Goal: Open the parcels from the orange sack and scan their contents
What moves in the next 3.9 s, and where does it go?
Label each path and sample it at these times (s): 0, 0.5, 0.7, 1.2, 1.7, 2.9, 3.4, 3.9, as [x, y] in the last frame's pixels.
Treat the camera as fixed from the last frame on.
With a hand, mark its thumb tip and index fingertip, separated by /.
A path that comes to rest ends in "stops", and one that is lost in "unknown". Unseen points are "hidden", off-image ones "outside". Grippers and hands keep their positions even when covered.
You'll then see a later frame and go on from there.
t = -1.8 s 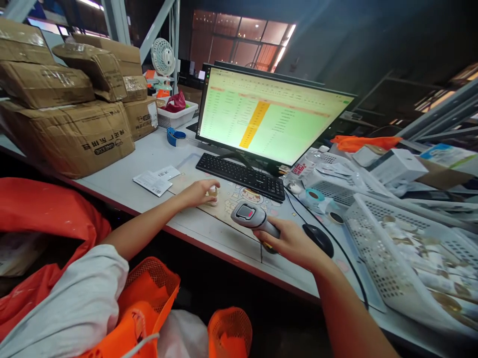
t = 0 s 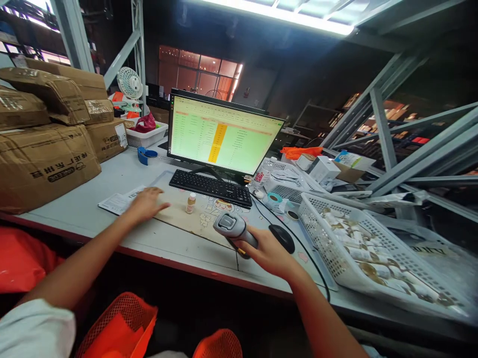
grey barcode scanner: [234, 229] [218, 224] [217, 225] [211, 259] [223, 232] [246, 219] [253, 230] [253, 230]
flat white sachet: [116, 205] [171, 245] [187, 253] [184, 251] [188, 257] [176, 238] [167, 227] [167, 227]
black computer mouse: [282, 238] [282, 238] [282, 238] [282, 238] [282, 238] [282, 238] [277, 230] [276, 227]
left hand: [169, 206]/[164, 195] [186, 293]/[189, 254] [190, 298]/[200, 261] [170, 290]/[182, 265] [177, 268]/[184, 260] [169, 246]/[171, 247] [129, 353]/[183, 325] [179, 288]/[176, 277]
right hand: [236, 241]/[238, 244] [219, 237]/[224, 240] [218, 238]/[223, 239] [217, 274]/[219, 269] [220, 252]/[223, 252] [248, 228]/[249, 223] [272, 226]/[278, 217] [272, 227]/[276, 217]

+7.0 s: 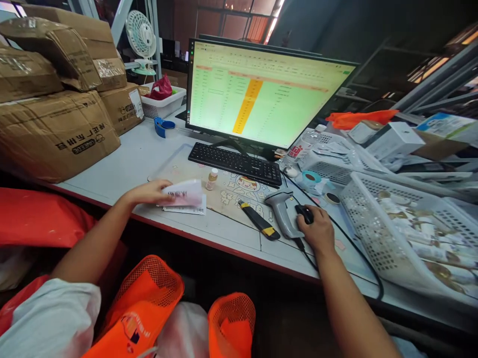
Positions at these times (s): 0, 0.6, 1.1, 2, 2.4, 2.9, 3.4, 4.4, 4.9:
flat white sachet: [187, 207] [230, 246] outside hidden hidden hidden hidden hidden hidden
flat white sachet: [181, 193] [227, 235] outside hidden hidden hidden hidden hidden hidden
left hand: [176, 198]/[177, 192] [202, 227]/[202, 229] [218, 174]/[209, 155] [226, 190]/[223, 185] [249, 215]/[246, 217] [246, 265]/[253, 269] [185, 299]/[163, 336] [124, 261]/[117, 281] [115, 248]/[115, 252]
right hand: [300, 215]/[304, 206] [232, 252]/[230, 225] [393, 141]/[379, 149] [406, 179]/[372, 191] [382, 240]/[353, 252] [296, 268]/[282, 275] outside/[163, 355] [138, 276]/[132, 272] [120, 252]/[117, 255]

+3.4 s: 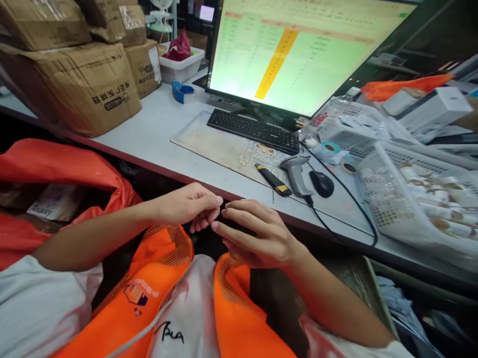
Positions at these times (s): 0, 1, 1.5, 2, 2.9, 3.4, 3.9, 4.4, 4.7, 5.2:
left hand: [226, 201]/[209, 225] [167, 190]/[163, 203] [156, 184]/[156, 188] [152, 180]/[155, 184] [162, 214]/[155, 219] [182, 194]/[173, 198] [192, 185]/[185, 190] [192, 181]/[185, 188] [183, 179]/[183, 183] [176, 178]/[178, 181]
right hand: [227, 240]/[213, 228] [176, 205]/[171, 202] [160, 187]/[158, 190] [154, 181]/[156, 184] [173, 222]/[160, 224] [186, 207]/[177, 206] [193, 200]/[186, 199] [192, 197]/[185, 195] [191, 182]/[187, 182] [179, 183]/[182, 186]

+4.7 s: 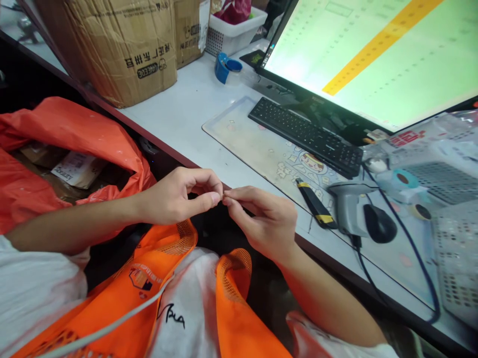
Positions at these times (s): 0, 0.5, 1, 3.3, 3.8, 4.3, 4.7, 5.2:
grey barcode scanner: [349, 206] [349, 206] [349, 206] [349, 206] [349, 206] [355, 189] [421, 175] [358, 164]
small pink cardboard box: hidden hidden hidden hidden hidden [253, 122] [272, 162] [262, 164]
left hand: [221, 198]/[219, 201] [210, 190]/[209, 193] [181, 191]/[179, 190] unknown
right hand: [227, 199]/[222, 199] [211, 196]/[213, 200] [197, 184]/[199, 188] [237, 203]/[236, 208] [415, 229]/[405, 220] [347, 201]/[363, 198] [413, 194]/[418, 213] [357, 173]/[355, 183]

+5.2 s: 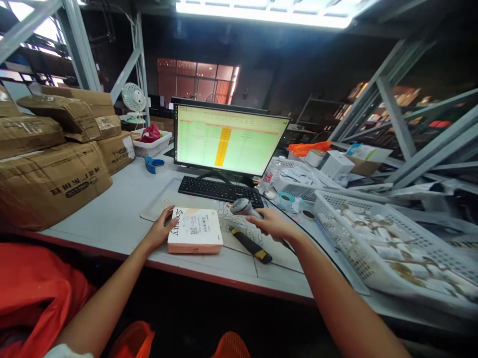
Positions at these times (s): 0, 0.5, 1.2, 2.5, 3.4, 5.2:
grey barcode scanner: [245, 209] [269, 227] hidden [270, 227] [263, 221] hidden
black and yellow utility knife: [250, 245] [250, 245] [250, 245] [247, 233] [244, 239] [244, 239]
small pink cardboard box: [195, 230] [196, 230] [195, 229] [195, 210] [199, 193] [199, 208]
left hand: [177, 217]/[175, 206] [178, 216]/[176, 208] [177, 216]/[176, 208] [184, 202]/[187, 200] [180, 188]/[180, 189] [178, 192]/[183, 195]
right hand: [245, 217]/[251, 222] [266, 207]/[267, 206] [237, 201]/[239, 197] [246, 222]/[238, 214] [262, 229]/[269, 225] [232, 202]/[236, 200]

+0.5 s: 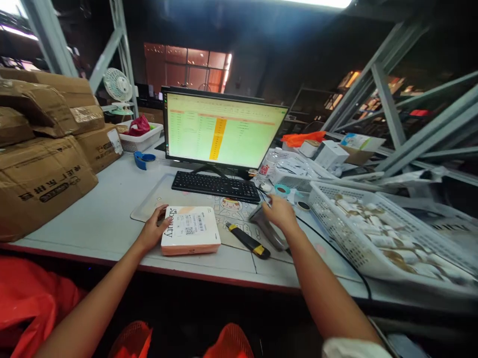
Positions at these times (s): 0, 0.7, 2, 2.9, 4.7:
black and yellow utility knife: [248, 241] [248, 241] [244, 231] [242, 240] [242, 240]
small pink cardboard box: [190, 230] [189, 229] [189, 209] [192, 191] [193, 207]
left hand: [170, 217]/[168, 207] [169, 217]/[168, 207] [177, 201]/[180, 198] [171, 186]/[172, 187] [169, 191]/[175, 194]
right hand: [262, 202]/[263, 201] [232, 196]/[234, 192] [242, 219]/[234, 211] [258, 224]/[265, 219] [227, 198]/[231, 195]

